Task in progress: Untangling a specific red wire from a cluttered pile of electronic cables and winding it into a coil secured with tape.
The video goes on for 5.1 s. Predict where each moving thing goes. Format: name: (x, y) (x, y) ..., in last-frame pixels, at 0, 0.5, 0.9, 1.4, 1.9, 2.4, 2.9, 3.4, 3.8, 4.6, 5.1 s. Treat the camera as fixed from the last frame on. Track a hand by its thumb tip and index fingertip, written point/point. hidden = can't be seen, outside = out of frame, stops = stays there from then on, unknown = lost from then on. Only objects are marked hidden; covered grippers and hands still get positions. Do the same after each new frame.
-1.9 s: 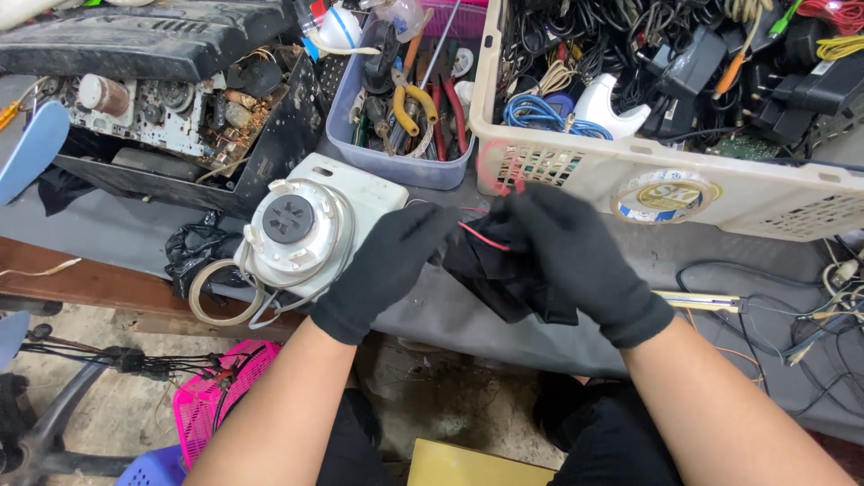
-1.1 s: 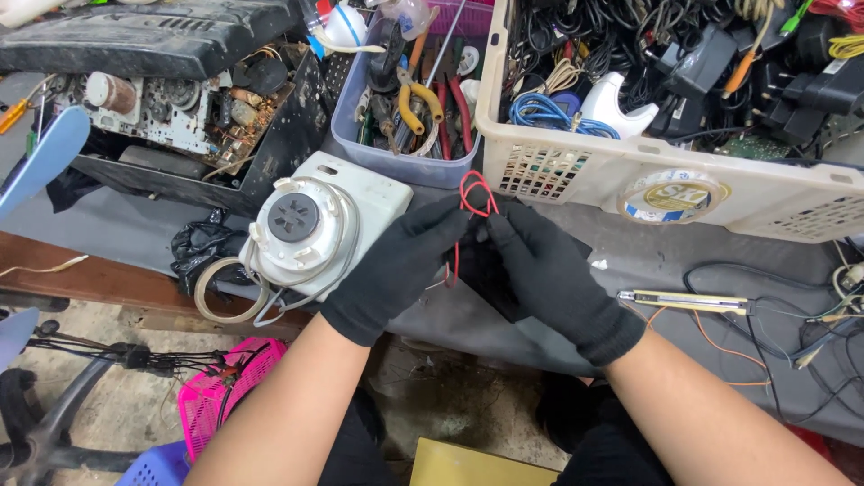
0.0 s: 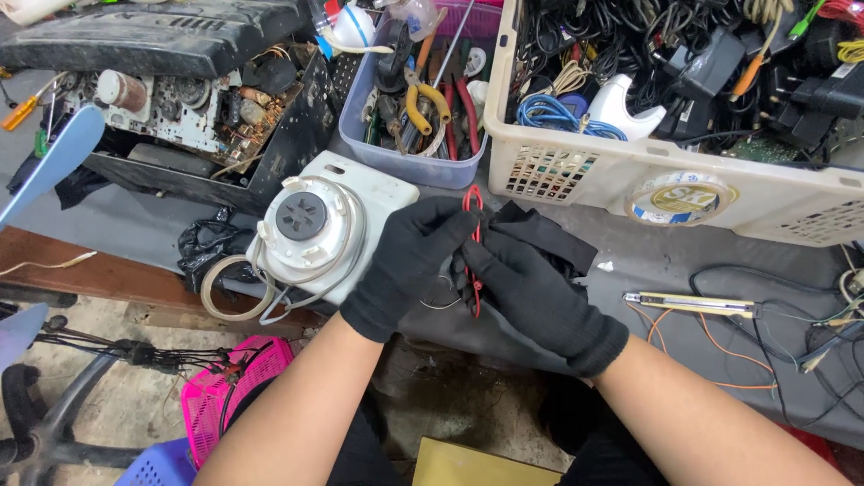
red wire: (474, 223) (560, 171) (483, 229) (478, 234) (483, 211) (452, 227) (449, 231) (472, 233) (478, 268) (525, 258) (492, 238)
left hand: (473, 212)/(476, 210) (505, 250)/(508, 248) (482, 234)/(475, 238) (466, 220)/(476, 215) (468, 213)/(475, 181) (466, 211)/(460, 194) (459, 241)/(470, 215) (479, 226)/(485, 207) (500, 289)/(511, 248) (494, 297)/(503, 253) (473, 274)/(476, 231)
right hand: (458, 235)/(452, 263) (544, 182)/(527, 201) (488, 239)/(490, 268) (475, 256)/(490, 287) (475, 229)/(492, 238) (457, 252)/(449, 246) (469, 270)/(446, 250) (472, 244)/(490, 278) (471, 258)/(471, 254) (513, 256)/(519, 264) (651, 209)/(646, 216)

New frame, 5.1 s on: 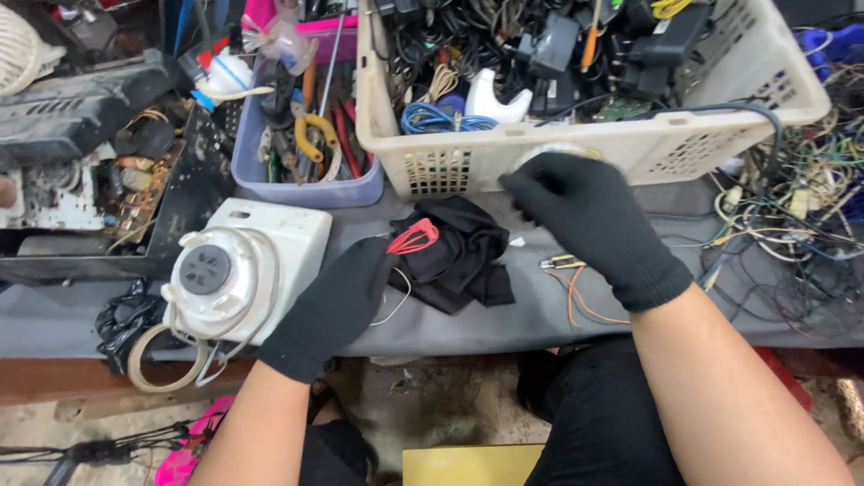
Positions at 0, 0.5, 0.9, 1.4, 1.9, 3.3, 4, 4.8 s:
red wire: (409, 240) (417, 241) (418, 247) (415, 245) (414, 248) (417, 223) (415, 218) (402, 237)
clear tape roll with blue and white core: (551, 157) (543, 167) (531, 180) (559, 185) (541, 186) hidden hidden (409, 278)
left hand: (399, 278)/(394, 237) (408, 267)/(401, 236) (413, 271)/(403, 240) (408, 267)/(400, 243) (406, 274)/(396, 242) (409, 260)/(402, 228) (405, 235)/(398, 217) (382, 229)/(385, 245)
right hand: (508, 182)/(511, 189) (545, 155)/(546, 166) (551, 149)/(539, 157) (582, 148)/(573, 142) (568, 142)/(564, 146) (397, 234)/(399, 240) (390, 232)/(399, 238) (394, 257)/(397, 185)

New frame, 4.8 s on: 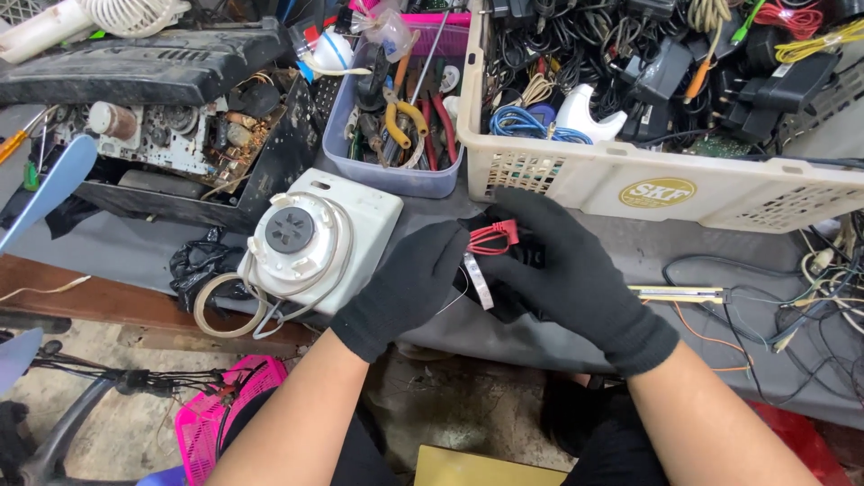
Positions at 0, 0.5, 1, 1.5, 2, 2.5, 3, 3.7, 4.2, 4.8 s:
red wire: (489, 240) (482, 259) (472, 254) (468, 255) (461, 263) (472, 273) (522, 252) (519, 207) (505, 230) (484, 283)
clear tape roll with blue and white core: (478, 281) (500, 289) (483, 283) (482, 280) (473, 255) (466, 221) (487, 215) (525, 254) (507, 266) (483, 260)
left hand: (471, 229)/(466, 244) (474, 245)/(477, 255) (482, 260)/(484, 234) (487, 255)/(483, 252) (466, 244)/(478, 253) (475, 231)/(476, 262) (504, 255)/(504, 254) (496, 270)/(528, 247) (490, 261)/(502, 235) (479, 234)/(496, 242)
right hand: (481, 258)/(497, 188) (483, 268)/(461, 226) (485, 262)/(471, 233) (488, 246)/(483, 229) (484, 247)/(477, 234) (488, 268)/(488, 261) (507, 247)/(507, 242) (541, 204)/(536, 199) (532, 221)/(526, 221) (503, 272)/(493, 275)

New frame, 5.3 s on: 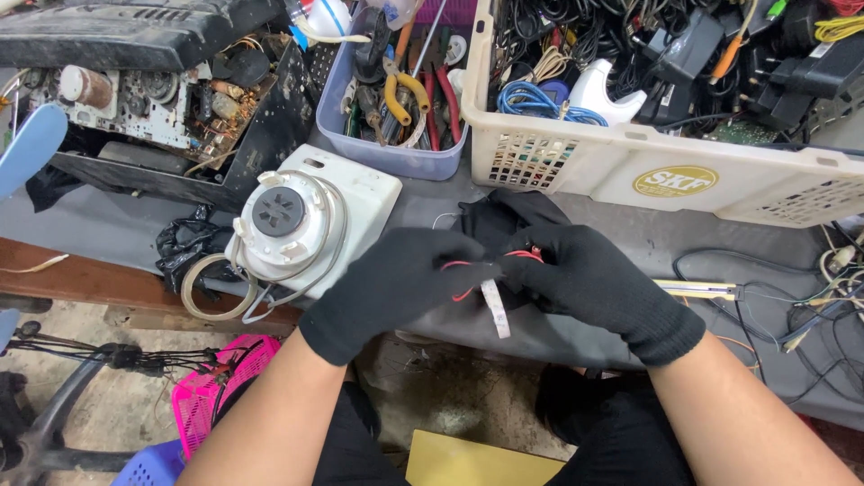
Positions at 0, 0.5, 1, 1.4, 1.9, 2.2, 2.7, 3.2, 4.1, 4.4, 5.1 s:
red wire: (489, 266) (485, 244) (488, 225) (496, 226) (476, 228) (476, 231) (473, 230) (481, 231) (467, 220) (469, 217) (492, 199)
clear tape roll with blue and white core: (495, 308) (475, 292) (485, 281) (496, 281) (472, 283) (467, 290) (460, 292) (467, 290) (493, 290) (493, 290) (503, 285)
yellow utility knife: (691, 289) (691, 289) (652, 287) (653, 272) (544, 269) (478, 259) (454, 259) (464, 259) (503, 244) (549, 247) (531, 255)
left hand: (490, 261)/(496, 253) (469, 249)/(468, 233) (467, 233)/(465, 252) (477, 237)/(465, 258) (457, 235)/(447, 260) (465, 233)/(431, 267) (457, 237)/(436, 267) (462, 240)/(452, 261) (450, 231)/(446, 247) (453, 227)/(448, 248) (479, 208)/(479, 223)
right hand: (504, 260)/(502, 270) (532, 211)/(524, 209) (627, 293)/(647, 294) (646, 286)/(653, 280) (540, 281)/(507, 230) (504, 278)/(487, 276) (481, 266)/(458, 243) (485, 271)/(487, 286) (513, 265)/(503, 232) (563, 257)/(555, 240) (513, 264)/(509, 252)

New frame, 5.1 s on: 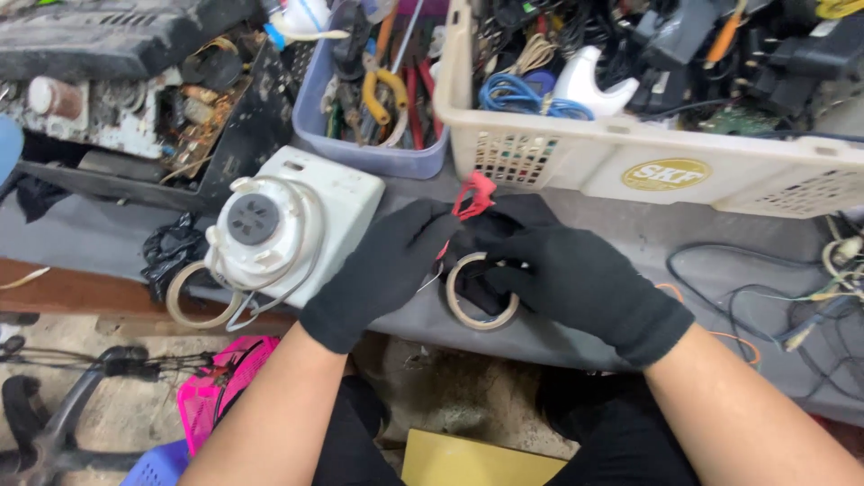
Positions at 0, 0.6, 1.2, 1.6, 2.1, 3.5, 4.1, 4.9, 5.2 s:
red wire: (468, 203) (591, 111) (545, 45) (550, 88) (553, 111) (528, 110) stops
clear tape roll with blue and white core: (482, 290) (503, 296) (514, 301) (511, 303) (505, 300) (467, 269) stops
yellow utility knife: (502, 263) (538, 279) (547, 279) (554, 279) (560, 274) hidden hidden hidden hidden
left hand: (454, 212)/(458, 226) (616, 120)/(590, 113) (547, 74)/(542, 39) (559, 100)/(544, 78) (552, 98)/(551, 100) (463, 251)/(462, 226) (463, 263)/(463, 241) stops
right hand: (493, 269)/(490, 255) (524, 283)/(519, 272) (534, 279)/(517, 275) (533, 279)/(516, 275) (541, 273)/(522, 267) (487, 263)/(482, 236) (491, 265)/(484, 245) (493, 261)/(489, 248) (499, 260)/(492, 250)

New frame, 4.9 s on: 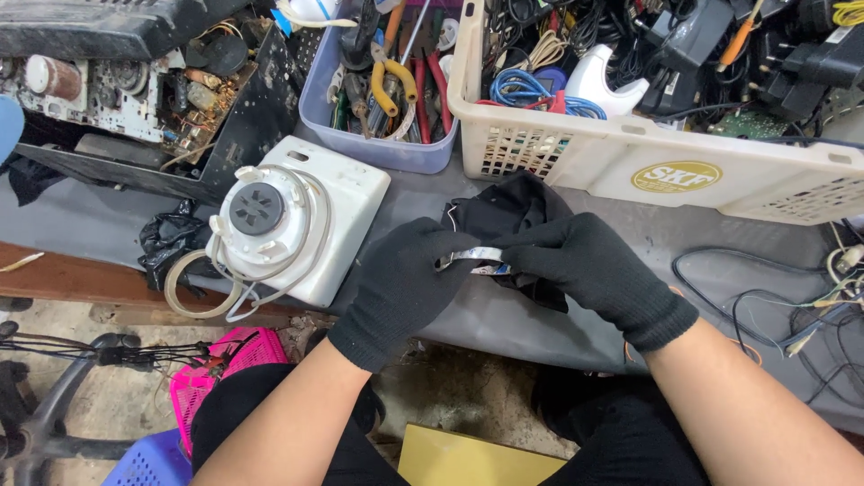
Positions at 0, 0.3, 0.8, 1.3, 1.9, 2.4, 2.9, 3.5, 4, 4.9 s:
yellow utility knife: hidden hidden (547, 278) (540, 275) (614, 294) stops
right hand: (502, 257)/(497, 243) (507, 256)/(500, 245) (502, 256)/(500, 246) (501, 244)/(502, 227) (486, 230)/(491, 226) (497, 224)/(500, 226) (511, 219)/(515, 227) (494, 227)/(495, 228) stops

